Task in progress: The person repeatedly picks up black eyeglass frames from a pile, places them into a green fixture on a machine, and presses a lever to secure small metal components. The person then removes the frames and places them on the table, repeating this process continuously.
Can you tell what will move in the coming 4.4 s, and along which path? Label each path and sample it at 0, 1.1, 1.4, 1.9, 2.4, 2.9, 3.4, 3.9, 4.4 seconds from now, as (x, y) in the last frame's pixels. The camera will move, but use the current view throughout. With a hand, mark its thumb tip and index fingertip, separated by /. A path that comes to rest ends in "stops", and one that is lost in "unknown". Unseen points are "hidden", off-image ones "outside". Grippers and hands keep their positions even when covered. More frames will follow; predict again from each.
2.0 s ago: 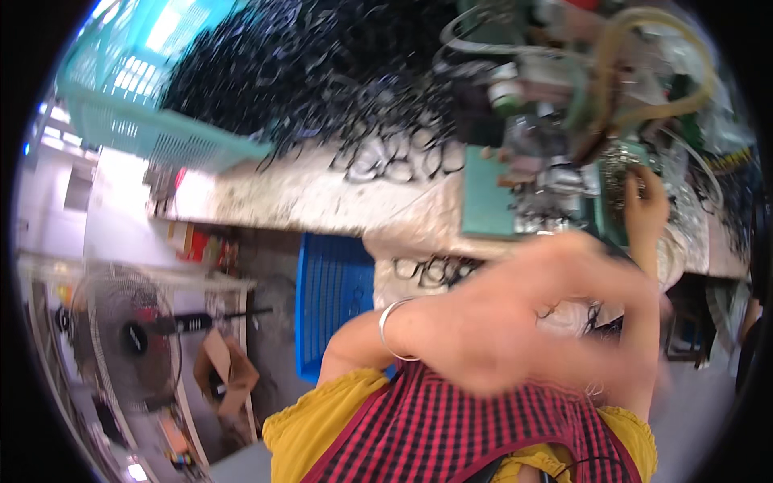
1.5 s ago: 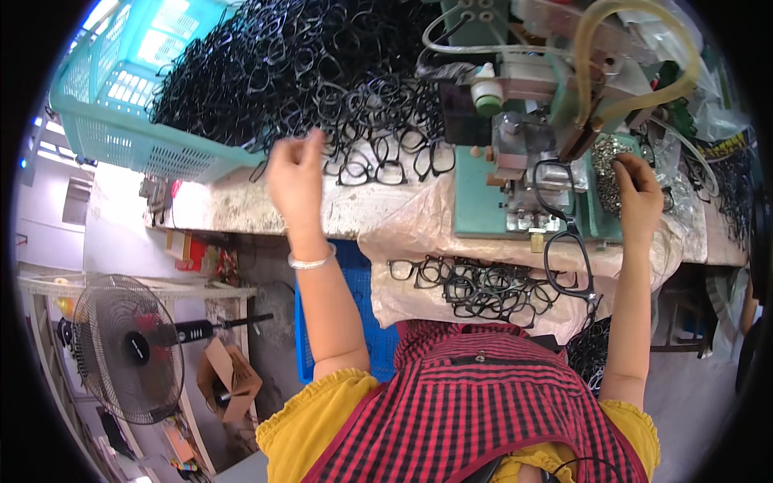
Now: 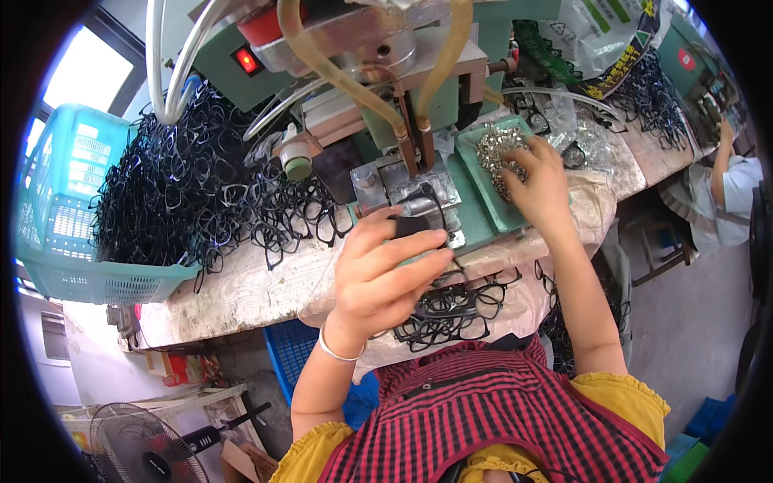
black eyeglass frame: hidden hidden hidden (281, 248) (318, 256) (264, 178) (288, 252) (273, 211) (450, 250)
left hand: (436, 263)/(443, 252) (268, 210)/(257, 214) (255, 210)/(249, 206) (264, 226)/(250, 216) (349, 257)/(345, 232) (300, 192)/(300, 175) (270, 258)/(273, 241) (314, 205)/(302, 191) (437, 254)/(445, 244)
right hand: (511, 170)/(514, 158) (526, 155)/(526, 146) (554, 202)/(556, 192) (437, 175)/(447, 145) (429, 176)/(433, 141) (530, 166)/(528, 164) (434, 173)/(443, 146) (429, 189)/(435, 143) (515, 168)/(514, 153)

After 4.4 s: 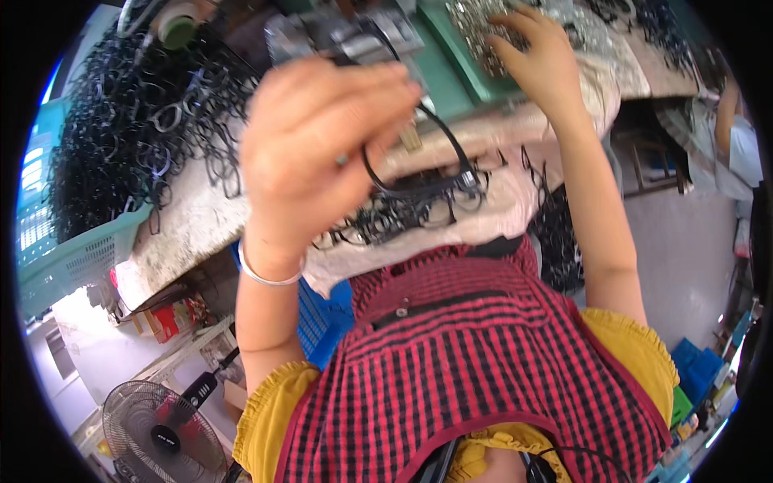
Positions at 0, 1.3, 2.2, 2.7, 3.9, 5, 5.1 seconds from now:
black eyeglass frame: hidden hidden (303, 147) hidden (445, 115) hidden hidden
left hand: (393, 119)/(403, 101) (237, 208)/(225, 192) (360, 177)/(312, 220) (460, 150)/(452, 135) (360, 240)/(361, 225) (391, 138)/(415, 105) (395, 133)/(421, 102)
right hand: (501, 32)/(500, 16) (525, 62)/(519, 48) (434, 44)/outside (494, 35)/(501, 28) (546, 83)/(545, 71) (488, 37)/(492, 22) (493, 38)/(497, 25)

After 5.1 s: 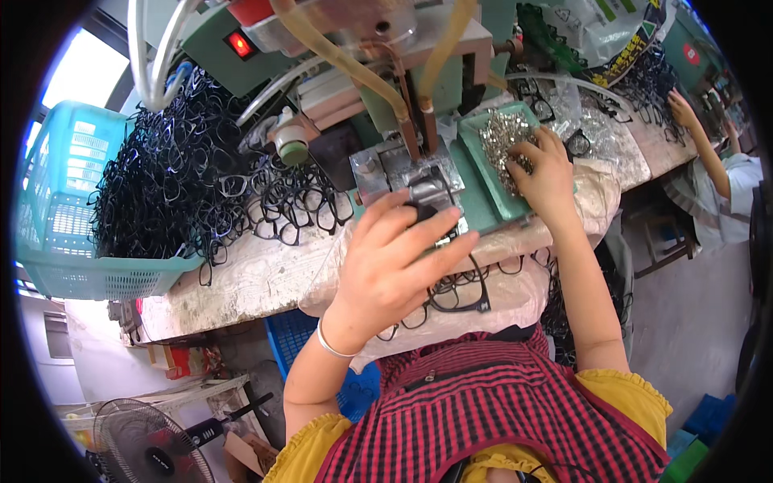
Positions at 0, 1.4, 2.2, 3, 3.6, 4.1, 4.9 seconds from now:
black eyeglass frame: hidden hidden (414, 305) (450, 241) (450, 241) (450, 241) hidden
black eyeglass frame: hidden hidden hidden hidden hidden (321, 239) (444, 235)
left hand: (444, 255)/(463, 237) (301, 262)/(302, 244) (375, 242)/(399, 266) (298, 276)/(298, 275) (234, 203)/(231, 198) (310, 210)/(314, 216) (447, 211)/(458, 234)
right hand: (514, 161)/(518, 148) (537, 190)/(537, 177) (459, 177)/(453, 142) (548, 149)/(544, 141) (566, 196)/(567, 187) (446, 161)/(457, 128) (517, 157)/(520, 150)

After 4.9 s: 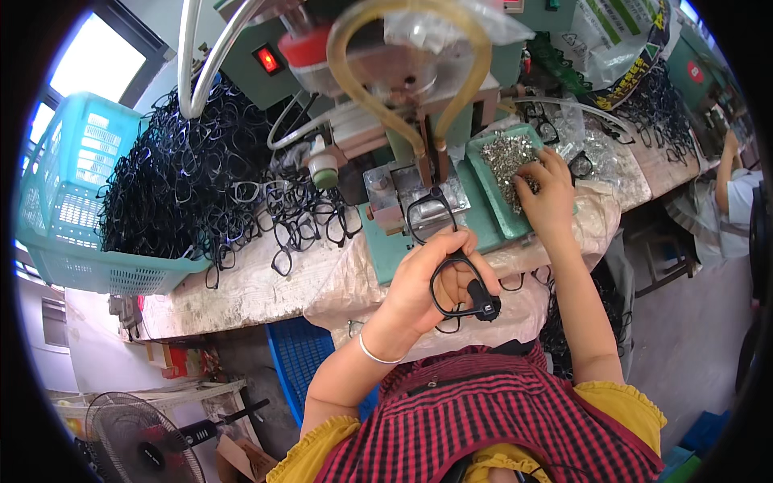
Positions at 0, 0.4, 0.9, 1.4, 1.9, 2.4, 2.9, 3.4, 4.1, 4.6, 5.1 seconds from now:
black eyeglass frame: (284, 248) (284, 248) (281, 249) (299, 238) (268, 229) (455, 237) (458, 252) (458, 252) (458, 252) hidden hidden
black eyeglass frame: hidden hidden hidden hidden hidden hidden hidden hidden (305, 243) (424, 316) (455, 254)
left hand: (455, 227)/(465, 249) (360, 296)/(368, 295) (275, 257)/(269, 253) (282, 217)/(291, 230) (265, 181)/(281, 206) (506, 311)/(469, 294) (447, 335)/(424, 313) (304, 215)/(308, 201) (296, 231)/(310, 232) (407, 257)/(428, 272) (453, 233)/(472, 247)
right hand: (523, 178)/(525, 171) (524, 172)/(523, 166) (519, 158)/(516, 149) (486, 182)/(484, 169) (442, 183)/(450, 147) (540, 172)/(547, 147) (527, 180)/(529, 176) (529, 177)/(526, 170) (459, 180)/(464, 156) (455, 197)/(457, 150) (505, 182)/(508, 173)

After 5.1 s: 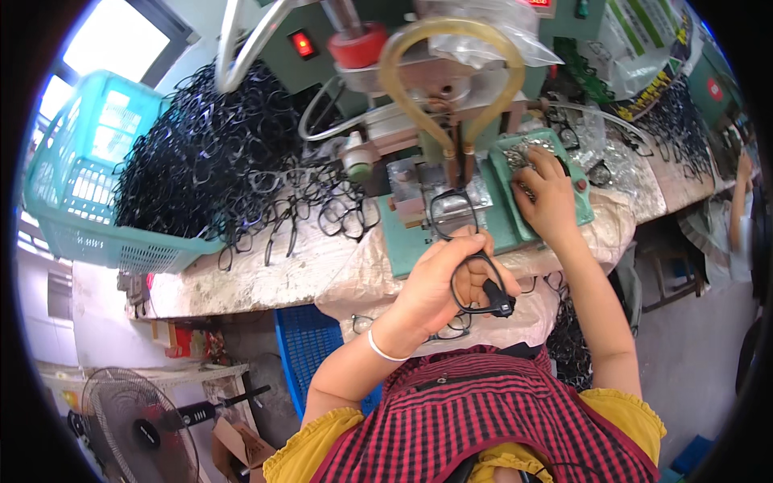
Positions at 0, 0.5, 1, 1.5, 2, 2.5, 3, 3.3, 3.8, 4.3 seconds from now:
black eyeglass frame: hidden hidden hidden (313, 209) (320, 224) (475, 248) (474, 250) (474, 250) (474, 250) hidden
black eyeglass frame: hidden hidden hidden hidden hidden hidden hidden hidden (297, 234) (298, 195)
left hand: (473, 230)/(490, 246) (366, 177)/(317, 147) (270, 251)/(277, 247) (307, 206)/(309, 209) (365, 214)/(377, 205) (474, 266)/(482, 248) (336, 167)/(283, 141) (298, 213)/(282, 214) (288, 208)/(287, 209) (289, 184)/(298, 180)
right hand: (525, 185)/(528, 176) (535, 164)/(537, 157) (567, 198)/(569, 191) (477, 179)/(489, 151) (482, 197)/(484, 158) (537, 172)/(542, 167) (543, 168)/(542, 165) (529, 159)/(529, 153) (512, 183)/(511, 165) (465, 181)/(477, 139)

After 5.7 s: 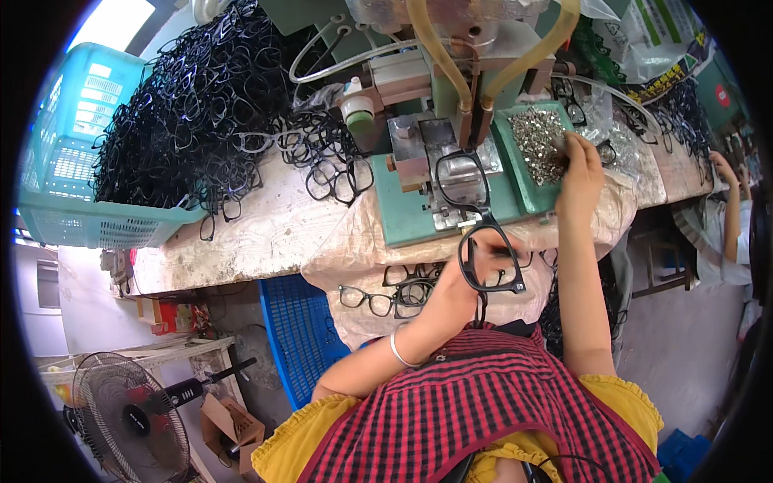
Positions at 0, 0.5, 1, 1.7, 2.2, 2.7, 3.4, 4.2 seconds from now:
black eyeglass frame: hidden hidden (272, 183) (368, 221) (470, 218) (484, 221) stops
black eyeglass frame: hidden hidden hidden hidden hidden hidden (265, 204) (366, 209)
left hand: (495, 253)/(503, 255) (325, 151)/(325, 152) (279, 173)/(275, 163) (374, 167)/(398, 181) (478, 194)/(491, 219) (299, 185)/(295, 181) (268, 178)/(274, 186) (385, 194)/(394, 180)
right hand: (572, 140)/(567, 134) (538, 127)/(538, 119) (523, 154)/(525, 143) (487, 164)/(492, 117) (525, 148)/(526, 140) (550, 129)/(548, 121) (545, 168)/(544, 153) (496, 158)/(503, 117)

